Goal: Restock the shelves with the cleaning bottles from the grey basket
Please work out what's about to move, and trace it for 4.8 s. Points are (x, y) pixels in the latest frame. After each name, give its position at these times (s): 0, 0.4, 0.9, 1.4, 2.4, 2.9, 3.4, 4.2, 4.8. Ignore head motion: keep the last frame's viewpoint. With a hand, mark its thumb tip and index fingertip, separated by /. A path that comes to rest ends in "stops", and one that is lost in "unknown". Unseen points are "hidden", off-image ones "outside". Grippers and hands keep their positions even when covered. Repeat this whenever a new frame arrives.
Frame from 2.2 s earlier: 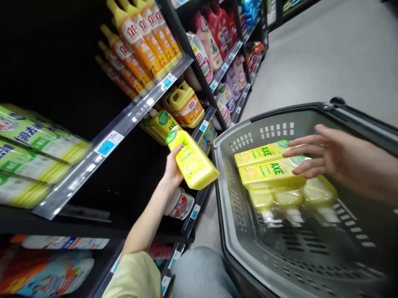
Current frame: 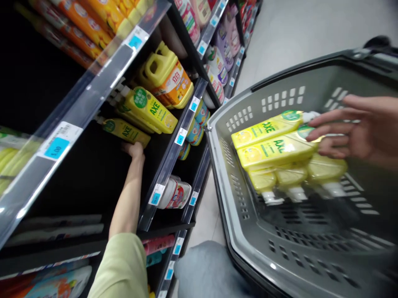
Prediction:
yellow AXE pump bottle: (125, 132) (135, 134) stops
yellow AXE pump bottle: (277, 150) (277, 150) (287, 144) (291, 146) (288, 95) (373, 83) outside (354, 110) (347, 115)
left hand: (140, 142)/(128, 137) (195, 133)/(195, 132) (285, 159)/(281, 136) (287, 161)/(281, 137) (312, 102)/(277, 87) (330, 95)/(346, 68) (348, 100)/(368, 84) (333, 111)/(325, 103) (332, 109)/(311, 93)

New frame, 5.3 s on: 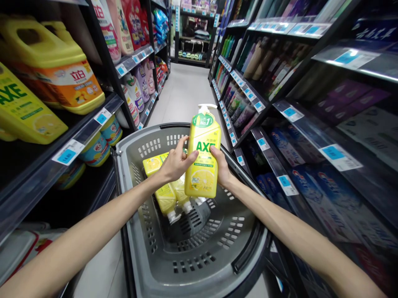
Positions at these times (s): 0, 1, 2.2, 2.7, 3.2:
yellow AXE pump bottle: (203, 156) (203, 156) (204, 154) (193, 148) (186, 132)
left hand: (198, 151)/(190, 140) (198, 151)/(190, 140) (208, 161)/(201, 152) (195, 151)/(199, 154) (188, 138)/(196, 138)

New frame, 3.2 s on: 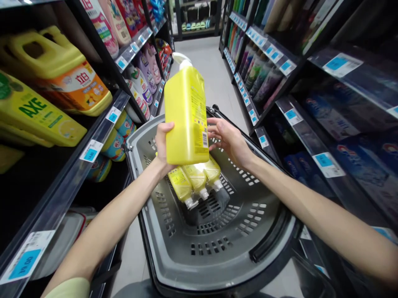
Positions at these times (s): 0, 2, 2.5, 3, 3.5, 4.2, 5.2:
yellow AXE pump bottle: (187, 116) (209, 147) (152, 165) outside outside outside outside
right hand: (218, 123)/(207, 123) (209, 140)/(209, 133) (203, 146)/(195, 136) unknown

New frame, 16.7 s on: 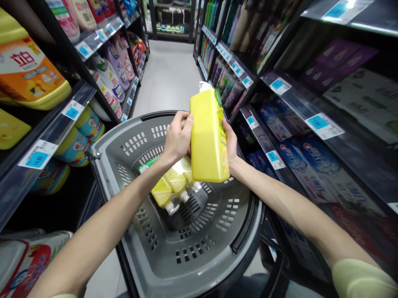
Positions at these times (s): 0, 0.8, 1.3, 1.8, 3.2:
yellow AXE pump bottle: (209, 136) (206, 134) (186, 151) outside outside
left hand: (193, 112)/(193, 121) (198, 115)/(192, 120) (190, 136)/(187, 138) outside outside
right hand: (220, 118)/(197, 126) (218, 121)/(206, 124) (206, 124)/(187, 133) (194, 130)/(180, 136) (191, 131)/(185, 138)

